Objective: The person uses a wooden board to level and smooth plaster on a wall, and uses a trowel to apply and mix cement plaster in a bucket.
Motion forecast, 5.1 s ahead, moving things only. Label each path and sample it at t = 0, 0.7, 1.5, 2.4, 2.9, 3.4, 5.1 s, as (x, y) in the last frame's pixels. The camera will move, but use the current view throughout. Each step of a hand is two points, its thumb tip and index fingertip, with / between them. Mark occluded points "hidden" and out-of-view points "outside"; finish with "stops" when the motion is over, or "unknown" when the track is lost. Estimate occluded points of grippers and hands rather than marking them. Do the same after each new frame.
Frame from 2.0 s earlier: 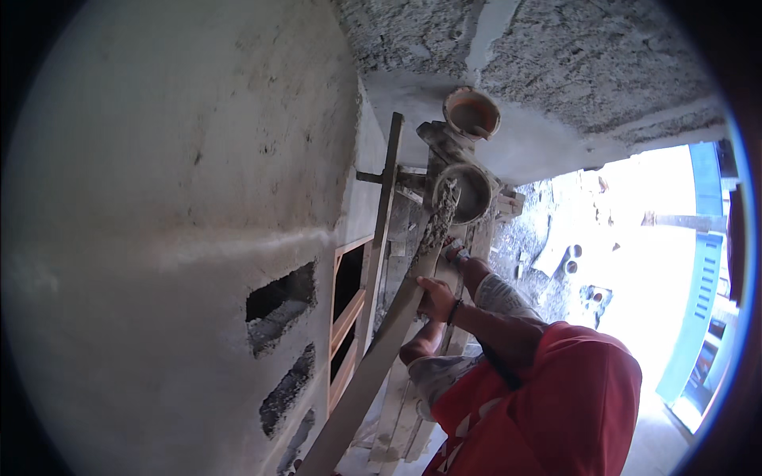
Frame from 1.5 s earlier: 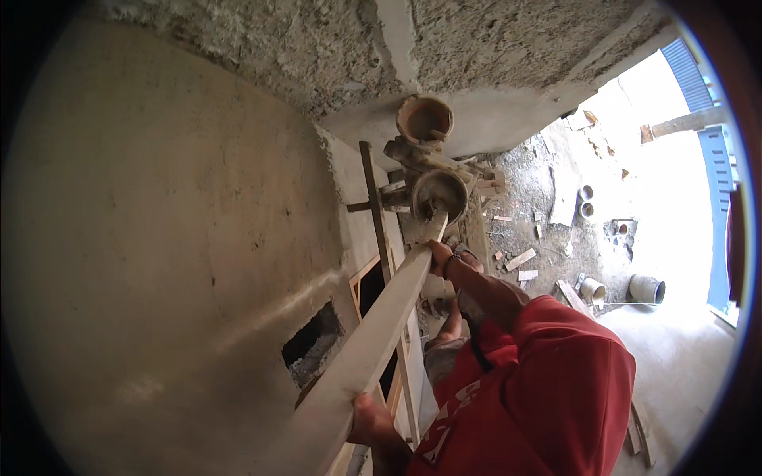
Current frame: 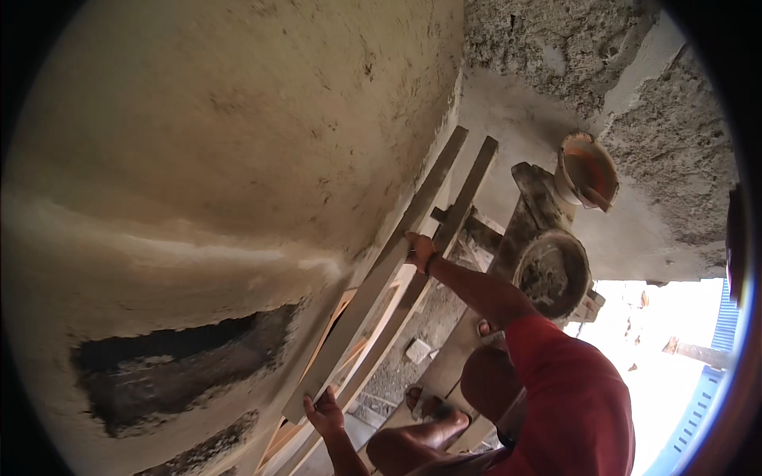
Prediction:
long straight screed board: (381, 274) (381, 237) (364, 237) (331, 260) (300, 272) (378, 282) hidden
left hand: (303, 398)/(306, 386) (307, 360)/(309, 351) (288, 381)/(290, 369) (271, 402)/(272, 389) (263, 437)/(260, 421) (264, 468)/(264, 458) unknown
right hand: (406, 231)/(401, 234) (409, 187)/(410, 188) (395, 172)/(397, 174) (367, 176)/(367, 182) (312, 252)/(320, 240) (395, 310)/(395, 296) (634, 362)/(614, 365)

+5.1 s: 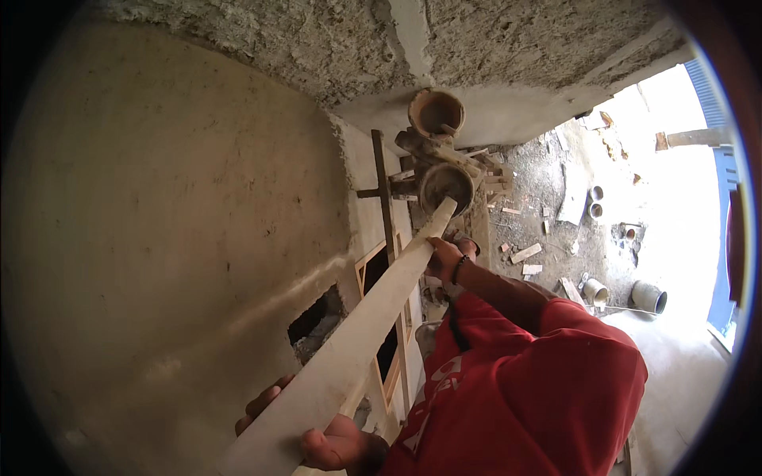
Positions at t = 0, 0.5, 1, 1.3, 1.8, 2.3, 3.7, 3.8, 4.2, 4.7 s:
long straight screed board: (399, 280) (396, 285) (345, 322) (358, 324) (360, 303) (376, 263) (348, 237) (348, 235) (338, 240) (354, 232)
left hand: (306, 435)/(254, 404) (289, 449)/(224, 408) outside/(201, 467) outside (346, 453)/(345, 444) (379, 356)/(378, 350) (362, 324)/(360, 320) (362, 327)/(361, 322) (365, 339)/(363, 333) (365, 322)/(364, 318)
right hand: (428, 239)/(421, 244) (450, 251)/(429, 225) (443, 215)/(446, 211) (399, 254)/(394, 272) (371, 239)/(370, 243) (376, 219)/(377, 220) (340, 196)/(347, 187) (338, 199)/(347, 189) (333, 215)/(336, 208) (349, 199)/(352, 196)

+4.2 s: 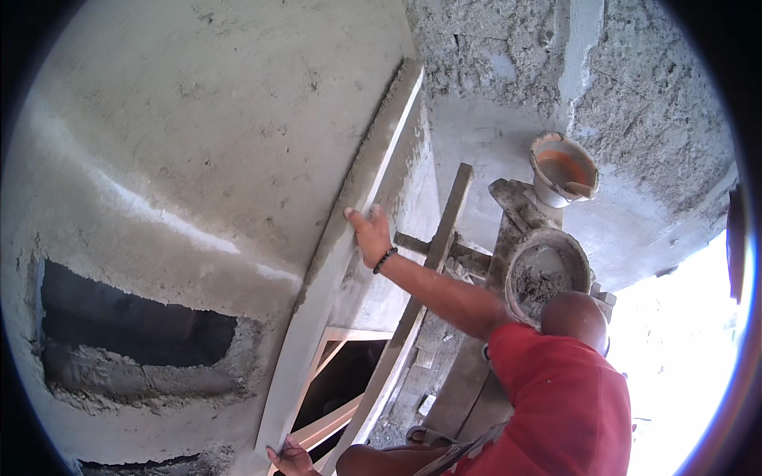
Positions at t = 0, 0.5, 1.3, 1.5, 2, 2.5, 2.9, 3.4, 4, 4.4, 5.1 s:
long straight screed board: (331, 262) (363, 275) (340, 257) (335, 244) (317, 243) (341, 270) (320, 269) (294, 266) (379, 280) (364, 271) (351, 251)
left hand: (267, 448)/(271, 436) (286, 424)/(289, 416) (264, 430)/(267, 420) (261, 432)/(265, 421) (264, 438)/(267, 424) (272, 429)/(274, 420) (256, 451)/(258, 440) (254, 464)/(255, 451) (297, 418)/(300, 410) (288, 414)/(291, 406) (275, 423)/(277, 414)
right hand: (352, 212)/(362, 211) (387, 224)/(392, 227) (370, 188)/(380, 191) (364, 176)/(378, 177) (344, 174)/(368, 169) (370, 196)/(381, 196) (341, 193)/(358, 190) (312, 212)/(326, 197) (402, 230)/(407, 233) (389, 217)/(394, 220) (377, 189)/(388, 192)

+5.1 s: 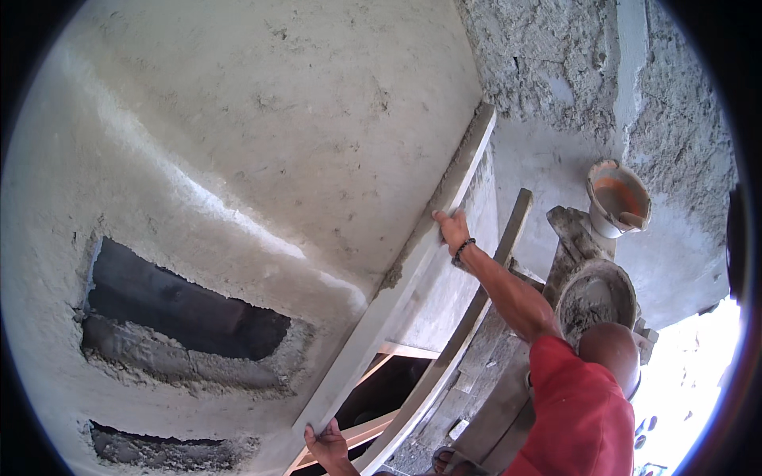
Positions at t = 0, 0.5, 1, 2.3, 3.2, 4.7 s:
long straight screed board: (405, 271) (394, 276) (376, 257) (414, 308) (415, 296) (299, 247)
left hand: (305, 427)/(309, 419) (301, 432)/(304, 424) (284, 445)/(288, 434) (309, 448)/(313, 439) (323, 422)/(326, 415) (234, 464)/(237, 452)
right hand: (434, 213)/(444, 216) (429, 211)/(434, 213) (402, 190)/(415, 193) (448, 250)/(451, 251) (449, 248)/(452, 249) (324, 158)/(345, 156)

